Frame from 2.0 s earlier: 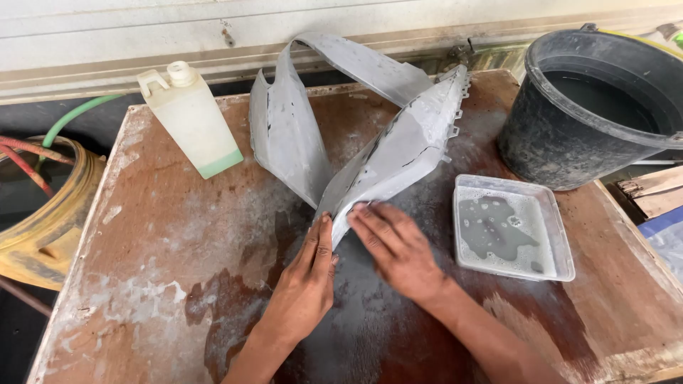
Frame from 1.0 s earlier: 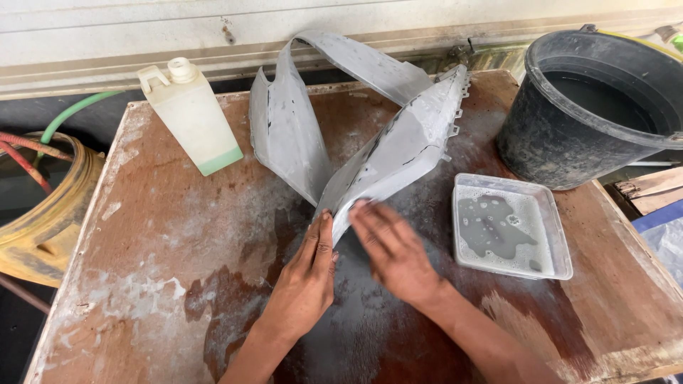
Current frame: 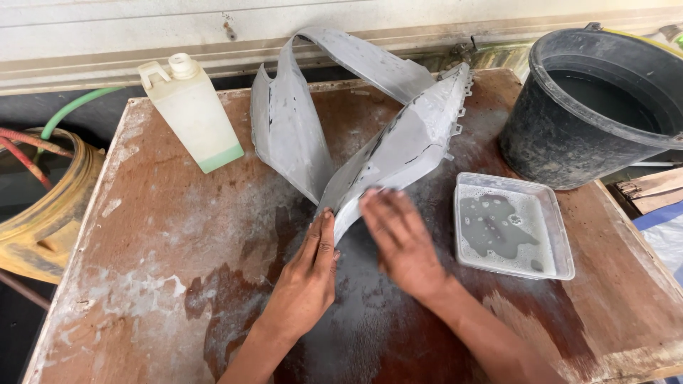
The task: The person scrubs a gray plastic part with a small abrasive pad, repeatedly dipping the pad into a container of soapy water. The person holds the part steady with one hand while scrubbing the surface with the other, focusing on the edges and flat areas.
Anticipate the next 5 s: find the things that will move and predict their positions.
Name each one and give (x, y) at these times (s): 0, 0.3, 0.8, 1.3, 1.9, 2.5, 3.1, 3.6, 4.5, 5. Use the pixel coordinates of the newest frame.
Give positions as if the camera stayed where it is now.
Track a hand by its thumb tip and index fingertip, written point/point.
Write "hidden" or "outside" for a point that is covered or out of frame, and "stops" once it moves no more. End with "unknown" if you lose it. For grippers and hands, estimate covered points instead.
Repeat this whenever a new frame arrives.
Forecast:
small abrasive pad: (376, 192) (415, 163) (417, 165) (398, 186) (412, 167) (364, 208) (371, 203) (377, 196) (384, 175) (360, 193)
right hand: (387, 237)/(359, 202) (423, 206)/(410, 164) (425, 207)/(410, 168) (409, 213)/(390, 190) (421, 209)/(402, 173) (374, 239)/(354, 218) (385, 229)/(363, 210) (393, 226)/(367, 203) (409, 215)/(378, 184) (368, 246)/(354, 208)

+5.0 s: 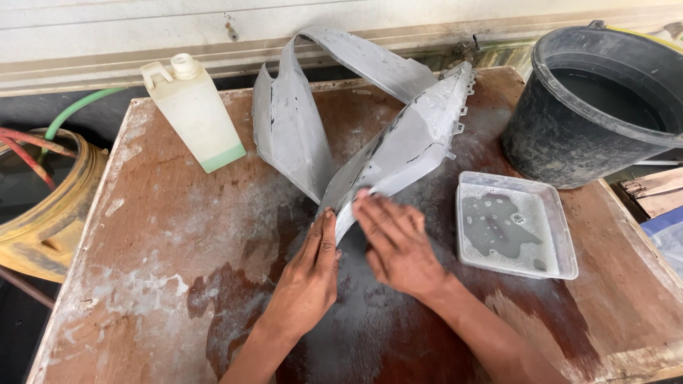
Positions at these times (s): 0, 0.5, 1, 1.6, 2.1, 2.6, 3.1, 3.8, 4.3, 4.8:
small abrasive pad: (363, 192) (389, 170) (364, 195) (365, 194) (386, 177) (363, 199) (382, 179) (386, 177) (389, 176) (361, 196)
right hand: (370, 245)/(356, 207) (383, 213)/(380, 177) (359, 240)/(352, 207) (359, 237)/(353, 204) (381, 214)/(380, 181) (357, 241)/(350, 208) (380, 216)/(373, 184) (382, 213)/(379, 179) (379, 215)/(378, 182) (354, 239)/(348, 206)

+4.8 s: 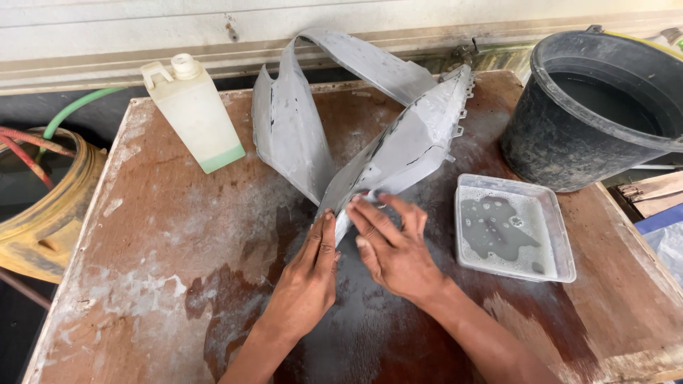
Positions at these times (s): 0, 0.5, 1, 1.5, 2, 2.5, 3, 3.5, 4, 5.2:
gray plastic fairing part: (400, 149) (399, 149) (399, 149) (401, 150) (400, 149) (400, 150) (410, 141) (414, 139) (408, 140) (405, 140)
small abrasive pad: (362, 197) (366, 194) (392, 179) (406, 172) (375, 199) (351, 217) (394, 169) (389, 166) (356, 199) (378, 170)
right hand: (354, 240)/(348, 207) (362, 234)/(353, 203) (393, 213)/(387, 181) (401, 205)/(399, 175) (373, 237)/(363, 207) (355, 253)/(342, 225) (395, 202)/(388, 170) (384, 202)/(381, 169) (365, 229)/(348, 205) (403, 208)/(363, 180)

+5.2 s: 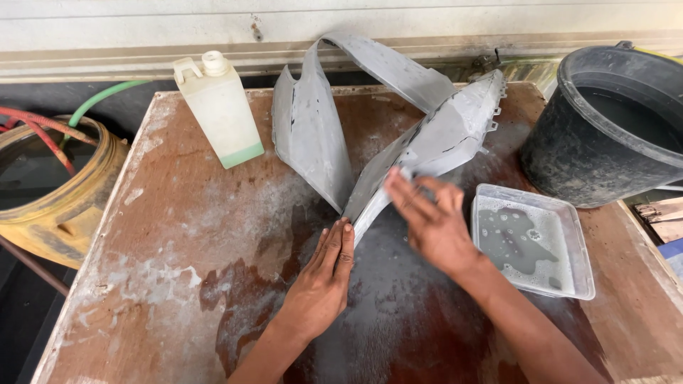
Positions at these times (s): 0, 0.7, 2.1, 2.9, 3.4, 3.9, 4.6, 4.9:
small abrasive pad: (400, 173) (403, 171) (383, 187) (401, 158) (365, 197) (374, 202) (382, 193) (386, 189)
right hand: (422, 213)/(386, 182) (424, 213)/(387, 181) (406, 224)/(373, 194) (415, 204)/(396, 166) (387, 233)/(359, 210) (392, 237)/(366, 216) (494, 188)/(479, 173) (396, 219)/(377, 195)

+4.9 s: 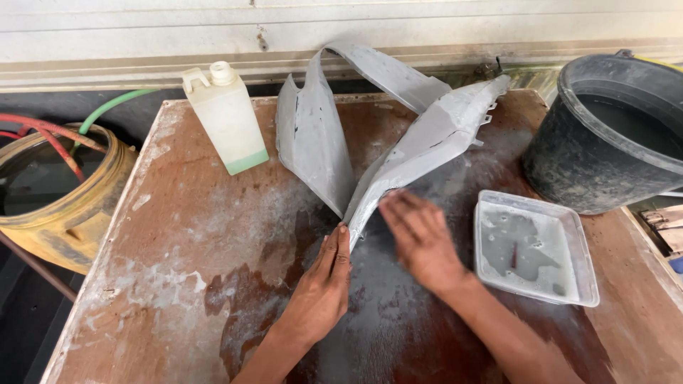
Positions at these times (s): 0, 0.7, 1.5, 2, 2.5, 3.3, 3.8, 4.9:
gray plastic fairing part: (428, 143) (431, 146) (429, 143) (425, 141) (425, 142) (423, 143) (430, 158) (428, 153)
small abrasive pad: (388, 194) (437, 154) (401, 157) (367, 193) (405, 158) (368, 190) (412, 166) (400, 186)
left hand: (346, 271)/(343, 230) (342, 276)/(347, 231) (335, 273)/(343, 234) (377, 296)/(345, 235) (387, 311)/(349, 236) (336, 273)/(339, 234) (342, 271)/(355, 239) (349, 264)/(349, 221)
right hand: (399, 224)/(380, 200) (435, 204)/(434, 157) (407, 214)/(398, 162) (387, 237)/(355, 209) (415, 203)/(397, 167) (388, 238)/(361, 204) (420, 208)/(406, 172) (411, 221)/(391, 191)

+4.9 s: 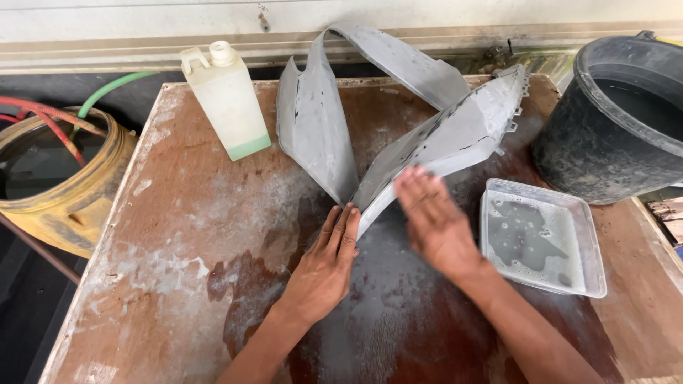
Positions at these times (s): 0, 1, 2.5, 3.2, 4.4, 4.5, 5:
small abrasive pad: (409, 174) (371, 203) (376, 205) (383, 202) (400, 182) (374, 207) (400, 181)
right hand: (419, 210)/(400, 178) (397, 242)/(366, 216) (393, 240)/(369, 216) (405, 240)/(379, 213) (402, 212)/(387, 185) (384, 244)/(368, 218) (404, 218)/(392, 184)

